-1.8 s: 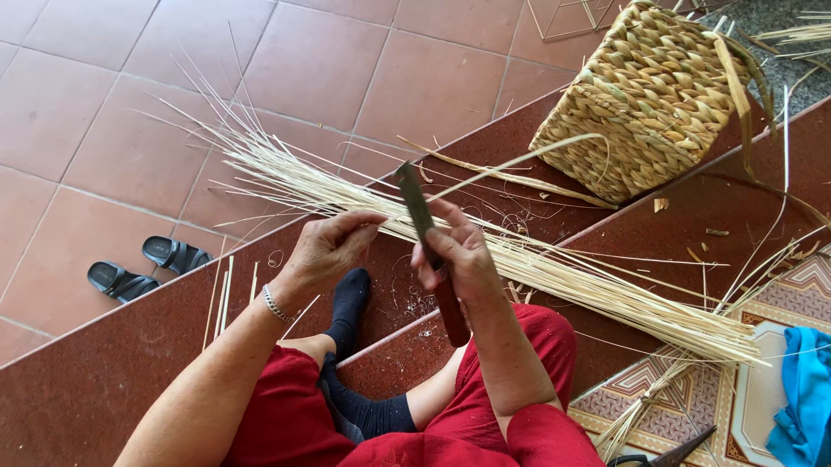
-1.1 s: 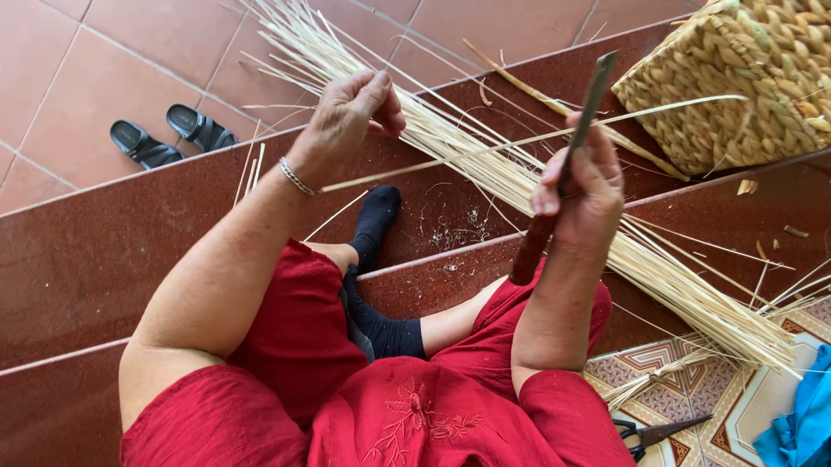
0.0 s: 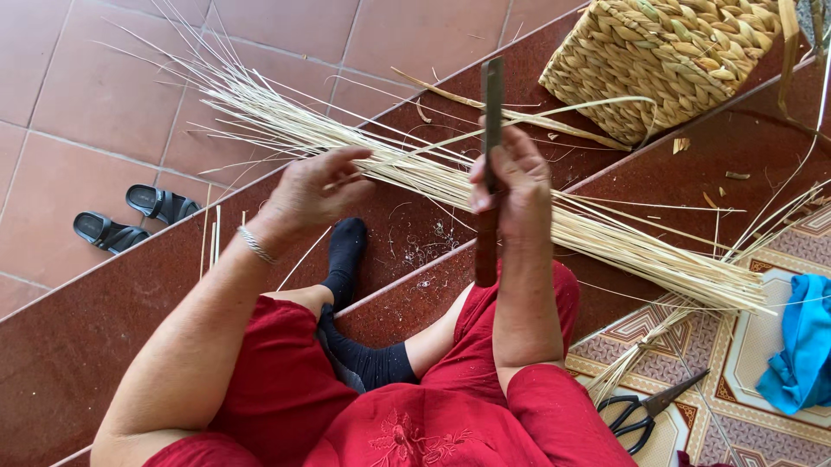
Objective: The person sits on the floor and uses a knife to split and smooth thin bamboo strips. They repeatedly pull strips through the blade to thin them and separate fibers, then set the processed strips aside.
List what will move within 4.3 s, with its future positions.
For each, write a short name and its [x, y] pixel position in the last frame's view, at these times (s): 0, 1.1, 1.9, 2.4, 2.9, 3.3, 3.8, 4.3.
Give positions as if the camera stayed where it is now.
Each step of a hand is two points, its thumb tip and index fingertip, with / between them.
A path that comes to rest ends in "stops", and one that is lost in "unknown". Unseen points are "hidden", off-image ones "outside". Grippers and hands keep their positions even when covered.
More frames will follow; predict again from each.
knife with wooden handle: [490, 182] [530, 185] [689, 209] outside [641, 325] [670, 339] [606, 336] [632, 342]
single thin bamboo strip: [493, 127] [508, 138] [608, 180] [785, 237] [646, 251] [689, 309] [657, 308] [679, 318]
left hand: [368, 187]/[369, 152] [297, 117]/[296, 138] [378, 191]/[375, 171] [488, 218]/[494, 210] [595, 261]/[599, 263] [590, 294]/[589, 293] [600, 298]/[596, 300] [596, 301]/[589, 314]
right hand: [495, 147]/[485, 128] [550, 150]/[544, 130] [756, 191]/[758, 167] outside [662, 305]/[662, 270] [681, 322]/[687, 310] [616, 319]/[617, 306] [645, 329]/[650, 319]

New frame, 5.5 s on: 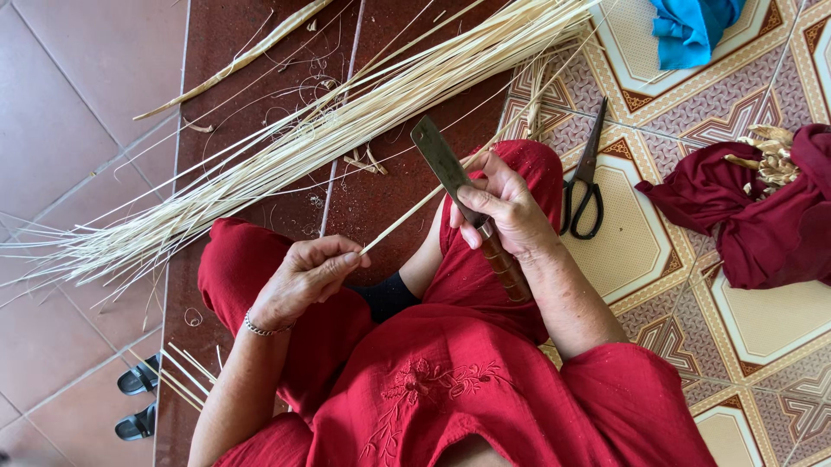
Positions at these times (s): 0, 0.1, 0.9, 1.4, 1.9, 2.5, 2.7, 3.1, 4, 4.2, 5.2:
knife with wooden handle: [473, 211] [477, 211] [523, 178] [502, 201] [446, 241] [484, 206] [476, 213] [483, 194] [515, 173] [448, 195] [432, 136]
single thin bamboo strip: [467, 166] [466, 171] [483, 170] [504, 151] [484, 152] [484, 156] [494, 162] [471, 168] [446, 175] [383, 209] outside
left hand: [352, 256]/[364, 263] [349, 259]/[360, 266] [322, 281]/[330, 273] [359, 241]/[357, 233] [377, 252]/[380, 244] [352, 279]/[359, 271] [343, 284]/[349, 273] [320, 301]/[327, 288] [289, 300]/[261, 270] [339, 269]/[327, 241] outside
right hand: [470, 188]/[462, 171] [472, 186]/[465, 171] [529, 153]/[523, 134] [505, 174]/[487, 147] [436, 216]/[429, 201] [480, 184]/[474, 167] [472, 188]/[463, 173] [477, 167]/[469, 161] [515, 143]/[506, 141] [440, 165]/[426, 159] [398, 106]/[383, 115]

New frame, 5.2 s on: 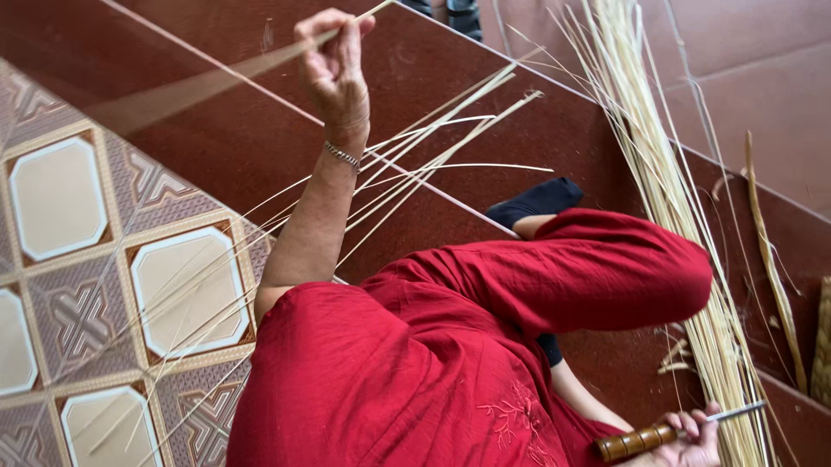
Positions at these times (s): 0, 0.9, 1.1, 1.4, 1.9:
knife with wooden handle: [682, 428] [676, 446] [675, 447] [671, 458] [699, 464]
single thin bamboo strip: [221, 80] [368, 195] [368, 195] hidden hidden
small bunch of thin bamboo strips: [357, 201] [357, 201] [357, 201] [418, 155] [451, 170]
left hand: [352, 28]/[347, 27] [479, 165]/[481, 170] [466, 192]/[468, 118] [456, 148]/[442, 128] [474, 154]/[469, 111]
right hand: [727, 414]/[722, 395] [722, 433]/[717, 417] [725, 433]/[719, 419] [726, 449]/[724, 433] outside/[758, 464]

